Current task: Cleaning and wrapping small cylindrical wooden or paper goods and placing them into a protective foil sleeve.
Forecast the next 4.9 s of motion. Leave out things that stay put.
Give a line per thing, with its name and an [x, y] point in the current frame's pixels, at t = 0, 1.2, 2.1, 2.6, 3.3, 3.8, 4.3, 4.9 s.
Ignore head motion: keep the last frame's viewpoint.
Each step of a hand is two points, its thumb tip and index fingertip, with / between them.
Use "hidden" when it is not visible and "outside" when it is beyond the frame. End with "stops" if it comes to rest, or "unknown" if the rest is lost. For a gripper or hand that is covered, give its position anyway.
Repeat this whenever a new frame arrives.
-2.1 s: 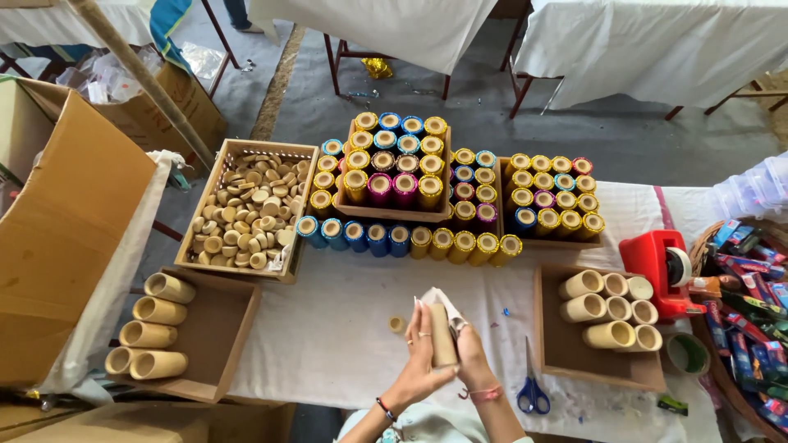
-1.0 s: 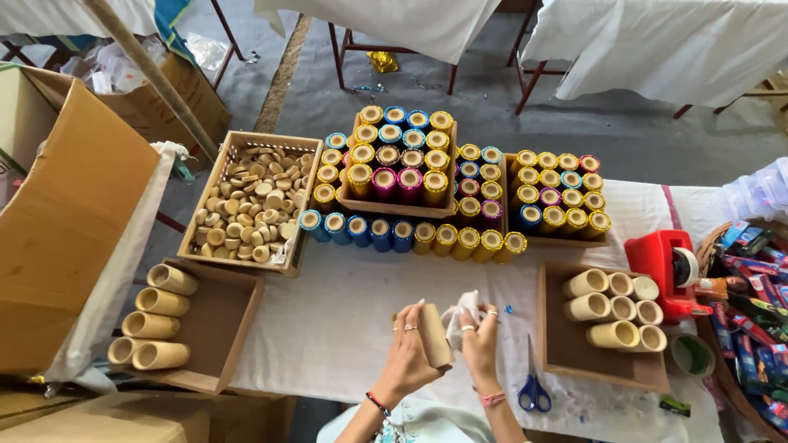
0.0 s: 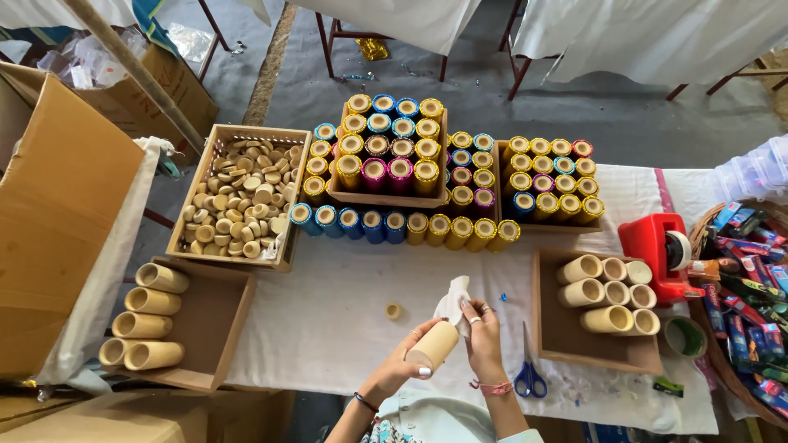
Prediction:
plain tan cylindrical tube: [435, 345] [415, 327] [427, 331] [431, 331] [419, 310] [423, 312] [422, 301] [424, 312]
white wiping cloth: [453, 303] [423, 298] [426, 303] [432, 295] [423, 298] [433, 308] [435, 295] [427, 304]
left hand: [428, 371]/[442, 321] [426, 334]/[407, 288] [442, 363]/[424, 299] [442, 360]/[427, 297] [432, 328]/[412, 284] [438, 345]/[412, 279] [439, 331]/[414, 274] [436, 339]/[411, 281]
right hand: [466, 304]/[465, 303] [425, 323]/[435, 300] [438, 307]/[435, 290] [443, 310]/[433, 298] [426, 321]/[437, 290] [431, 315]/[436, 294] [442, 315]/[436, 292] [428, 322]/[434, 299]

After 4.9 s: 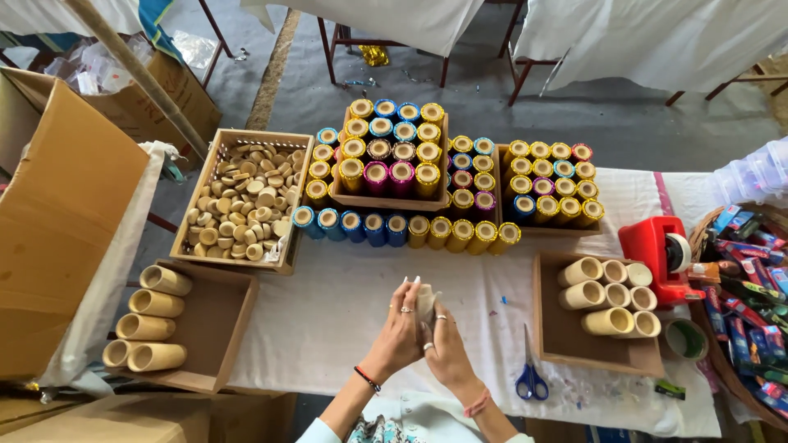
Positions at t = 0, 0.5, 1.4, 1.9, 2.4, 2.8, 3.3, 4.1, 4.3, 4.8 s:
plain tan cylindrical tube: [425, 313] [426, 315] [435, 314] [435, 316] [437, 327] [432, 336] [435, 334] [432, 332] [422, 314] [424, 311]
white wiping cloth: [427, 305] [437, 314] [456, 352] [453, 361] [458, 357] [442, 348] [449, 361] [444, 344] [442, 361] [440, 368]
left hand: [436, 340]/[412, 282] [441, 345]/[419, 280] [447, 355]/[431, 288] [445, 359]/[420, 290] [448, 361]/[429, 299] [437, 363]/[427, 296] [446, 366]/[428, 300] [438, 352]/[415, 299] [438, 343]/[407, 287] [448, 351]/[413, 288]
right hand: [429, 322]/[435, 300] [442, 316]/[436, 303] [452, 303]/[426, 312] [450, 302]/[425, 308] [450, 303]/[424, 310] [442, 306]/[428, 301] [454, 304]/[436, 301] [443, 310]/[428, 296] [443, 324]/[429, 317] [445, 314]/[425, 309]

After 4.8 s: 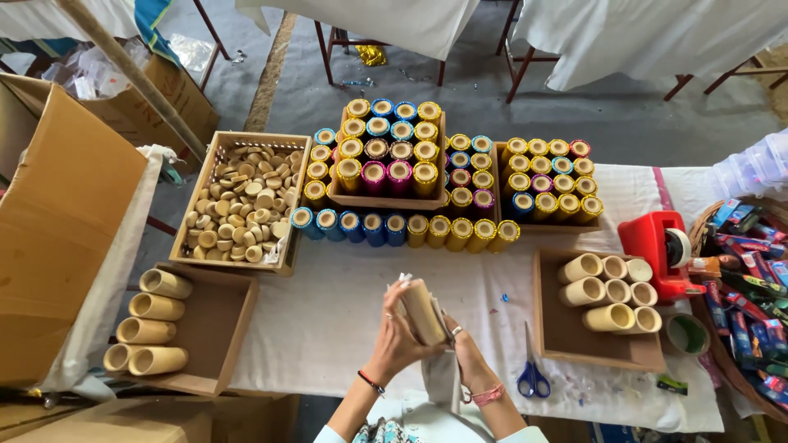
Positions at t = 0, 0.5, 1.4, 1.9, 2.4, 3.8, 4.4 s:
plain tan cylindrical tube: [424, 313] [440, 327] [432, 323] [431, 326] [437, 324] [393, 284] [414, 305]
white wiping cloth: [441, 369] [444, 362] [441, 292] [448, 309] [454, 298] [403, 299] [416, 293]
left hand: [449, 352]/[412, 289] [450, 339]/[440, 309] [442, 336]/[433, 301] [437, 333]/[430, 310] [445, 349]/[446, 333] [380, 286]/[392, 270] [404, 290]/[419, 281]
right hand: [445, 315]/[425, 310] [450, 315]/[437, 314] [452, 307]/[438, 292] [446, 314]/[455, 298] [452, 310]/[462, 290] [404, 331]/[399, 295] [426, 308]/[411, 289]

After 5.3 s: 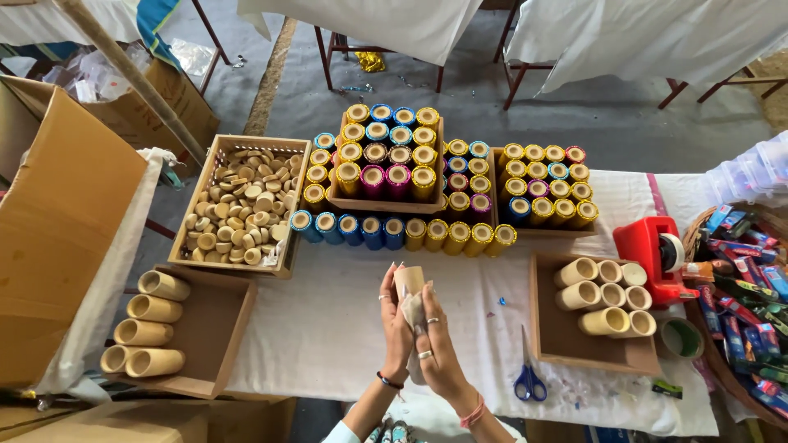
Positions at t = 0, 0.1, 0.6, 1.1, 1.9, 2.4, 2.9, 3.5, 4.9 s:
plain tan cylindrical tube: [410, 293] [423, 305] [436, 308] [441, 334] [438, 325] [435, 316] [440, 325] [430, 316] [441, 323]
white wiping cloth: [414, 317] [428, 338] [440, 326] [454, 336] [452, 332] [452, 346] [452, 337] [445, 347] [456, 302]
left hand: [406, 296]/[396, 268] [413, 304]/[403, 275] [428, 304]/[421, 272] [450, 378]/[446, 301] [446, 364]/[439, 296] [440, 358]/[424, 289] [451, 370]/[441, 305] [451, 334]/[428, 308] [446, 341]/[439, 315]
right hand: [424, 324]/[432, 284] [429, 314]/[437, 278] [438, 315]/[432, 299] [459, 297]/[434, 303] [450, 311]/[435, 306] [434, 335]/[432, 307] [461, 299]/[434, 309] [446, 310]/[427, 310] [455, 303]/[470, 286]

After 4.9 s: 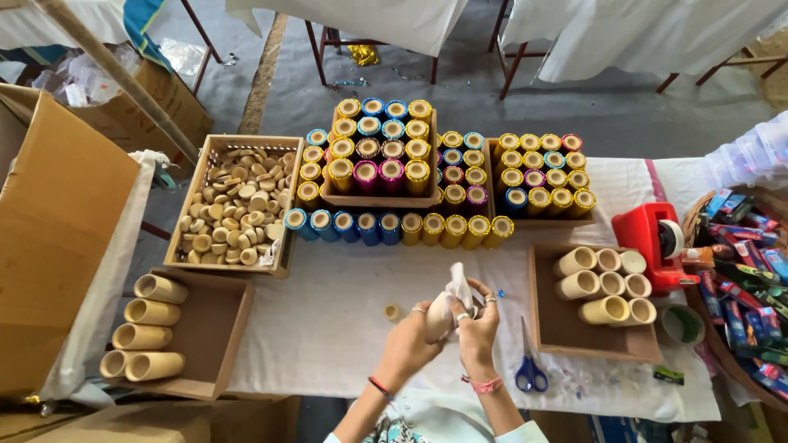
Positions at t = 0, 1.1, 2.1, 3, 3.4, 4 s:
plain tan cylindrical tube: [437, 320] [449, 343] [361, 292] stops
white wiping cloth: [452, 299] [476, 302] [470, 306] [456, 308] [419, 285] [425, 300]
left hand: [443, 338]/[435, 312] [442, 347]/[462, 351] [405, 336]/[390, 319] [404, 318]/[407, 305] [413, 302]/[422, 291] [410, 298]/[414, 296]
right hand: [451, 300]/[465, 283] [487, 287]/[490, 284] [498, 295]/[473, 285] [471, 301]/[461, 297] [429, 310]/[430, 280] [429, 314]/[428, 305]

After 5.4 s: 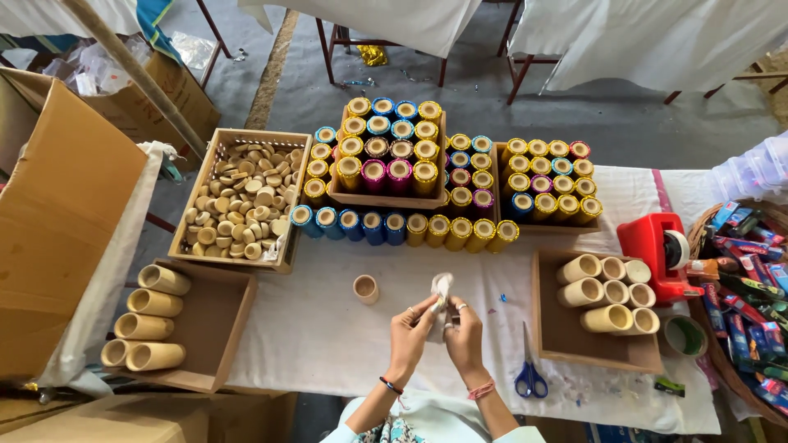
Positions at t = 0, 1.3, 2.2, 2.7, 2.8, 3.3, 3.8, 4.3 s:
white wiping cloth: [441, 302] [446, 298] [446, 297] [446, 305] [447, 294] [427, 291] [433, 307] [426, 302]
left hand: [433, 310]/[436, 296] [434, 310]/[437, 297] [434, 309]/[436, 302] [428, 306]/[432, 300] [429, 307]/[433, 301] [414, 304]/[423, 294] [421, 309]/[429, 300] [415, 306]/[425, 298]
right hand: [450, 317]/[445, 300] [448, 314]/[445, 296] [448, 313]/[445, 293] [452, 312]/[449, 294] [455, 309]/[455, 292] [430, 312]/[429, 290] [439, 309]/[439, 298] [434, 313]/[434, 296]

